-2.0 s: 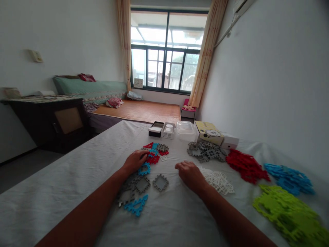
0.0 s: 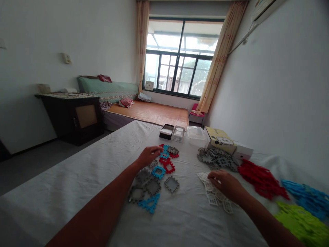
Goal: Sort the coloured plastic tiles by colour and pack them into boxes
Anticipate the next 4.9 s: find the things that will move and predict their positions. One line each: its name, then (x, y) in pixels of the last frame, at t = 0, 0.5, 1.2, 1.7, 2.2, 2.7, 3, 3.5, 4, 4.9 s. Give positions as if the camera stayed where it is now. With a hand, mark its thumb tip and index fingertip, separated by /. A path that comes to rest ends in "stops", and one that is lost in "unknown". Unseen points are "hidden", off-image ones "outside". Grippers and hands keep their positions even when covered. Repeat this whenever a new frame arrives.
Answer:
blue square frame tile: (159, 172) (158, 171) (165, 158) (167, 157) (169, 158) (169, 158) (169, 158) (169, 158) (168, 169) (221, 164)
grey square frame tile: (172, 185) (172, 185) (172, 185) (172, 185) (172, 185) (172, 184) (178, 180) (203, 155) hidden hidden
left hand: (160, 152)/(164, 151) (152, 149)/(155, 148) (152, 150)/(156, 149) (153, 151)/(157, 150) (154, 151)/(157, 151) (155, 152)/(158, 151) (156, 152)/(158, 151) (155, 152)/(158, 151) (158, 154)/(162, 153) (159, 154)/(160, 154)
right hand: (211, 177)/(208, 179) (162, 176)/(158, 168) (164, 172)/(163, 167) (163, 170)/(163, 166) (186, 166)/(178, 162) (175, 193)/(171, 181) (183, 188)/(177, 181) (200, 152)/(199, 150) (173, 171)/(168, 170) (225, 160)/(223, 159)

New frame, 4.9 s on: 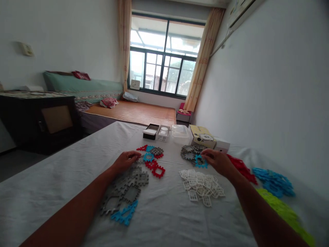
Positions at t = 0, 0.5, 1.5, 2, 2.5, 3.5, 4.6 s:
blue square frame tile: (201, 161) (280, 184) hidden hidden hidden hidden hidden
blue tile with round hole: (149, 157) (149, 157) (152, 164) (266, 169) (272, 176) hidden hidden
grey grid tile: (157, 151) (157, 151) (157, 151) (157, 151) (157, 151) (159, 154) (184, 153)
right hand: (205, 157)/(203, 156) (299, 185)/(296, 186) (153, 164)/(152, 164) (259, 164)/(258, 166) unknown

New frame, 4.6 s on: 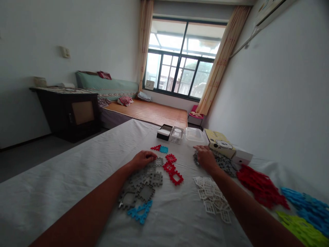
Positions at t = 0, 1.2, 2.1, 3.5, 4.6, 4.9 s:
small red tile: (171, 158) (182, 163) outside hidden hidden hidden
red square frame tile: (176, 178) (176, 178) (176, 178) outside (278, 187) (267, 177)
right hand: (199, 155)/(193, 148) (184, 168)/(184, 167) (320, 205)/(317, 206) outside (279, 195)/(279, 185) (265, 178)/(266, 170)

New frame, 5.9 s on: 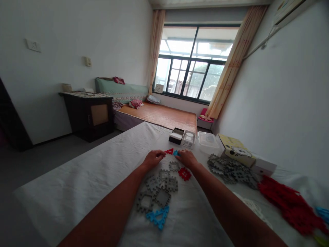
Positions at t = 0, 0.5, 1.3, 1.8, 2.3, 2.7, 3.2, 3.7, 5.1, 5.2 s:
red triangle tile: (169, 152) (169, 152) (169, 152) (169, 152) (169, 152) (169, 152) (169, 152) (169, 152) (283, 184) hidden
solid blue square tile: (176, 154) (239, 183) hidden hidden hidden hidden hidden hidden hidden hidden
red patterned square tile: (185, 174) (185, 174) (185, 174) (185, 174) (196, 166) (225, 171) (274, 182) hidden hidden hidden
right hand: (176, 156)/(178, 156) (246, 183)/(243, 177) (253, 199)/(244, 184) (161, 200)/(152, 193) (197, 170)/(193, 162) (225, 175)/(222, 168) (283, 177)/(287, 184) (205, 158)/(202, 157) (293, 181)/(297, 187) (285, 173)/(286, 176)

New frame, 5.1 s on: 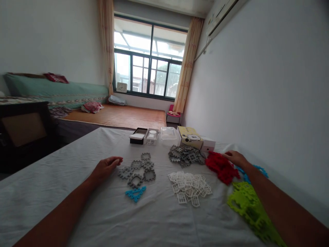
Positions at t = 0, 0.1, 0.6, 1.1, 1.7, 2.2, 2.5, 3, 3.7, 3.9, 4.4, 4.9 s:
grey square frame tile: (149, 176) (149, 176) (149, 176) (149, 176) (149, 176) (155, 170) (183, 156) hidden hidden hidden hidden hidden
grey patterned square tile: (148, 165) (148, 165) (148, 165) (148, 165) (148, 165) (148, 165) (148, 165) (151, 165) (168, 160) (184, 158) hidden hidden
grey tile with round hole: (135, 181) (135, 181) (135, 181) (135, 181) (135, 181) (135, 181) (135, 181) (135, 181) (135, 181) (135, 181) (135, 181) (148, 168)
right hand: (222, 153)/(225, 156) (218, 148)/(219, 150) (147, 164)/(144, 159) (150, 159)/(151, 160) (161, 165)/(159, 163) (161, 170)/(159, 172) (184, 151)/(184, 151) (157, 168)/(153, 166) (173, 163)/(173, 162) (185, 162)/(187, 161) (158, 171)/(156, 170) (154, 172)/(153, 170)

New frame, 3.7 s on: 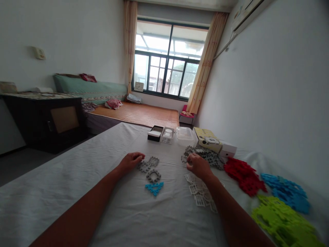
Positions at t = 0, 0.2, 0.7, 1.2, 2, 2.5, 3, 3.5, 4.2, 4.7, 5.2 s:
blue triangle tile: (154, 188) (154, 188) (154, 188) (154, 188) (154, 188) (154, 188) (154, 188) (154, 188) (154, 188) (220, 165) hidden
grey patterned square tile: (186, 159) (202, 159) hidden hidden hidden hidden hidden hidden hidden hidden hidden
grey tile with round hole: (153, 176) (153, 176) (153, 176) (166, 164) hidden hidden hidden hidden hidden hidden hidden
grey open-centre tile: (153, 161) (153, 161) (153, 161) (153, 161) (154, 162) (186, 147) hidden hidden hidden hidden hidden
grey lattice square tile: (144, 167) (144, 167) (144, 167) (144, 167) (144, 167) (144, 167) (144, 167) (155, 162) hidden hidden hidden
right hand: (190, 163)/(191, 162) (203, 163)/(204, 163) (177, 168)/(174, 167) (173, 168)/(171, 167) (157, 165)/(154, 159) (184, 150)/(188, 147) (190, 145)/(191, 143) (156, 163)/(156, 157) (161, 176)/(161, 169) (219, 170)/(215, 164) unknown

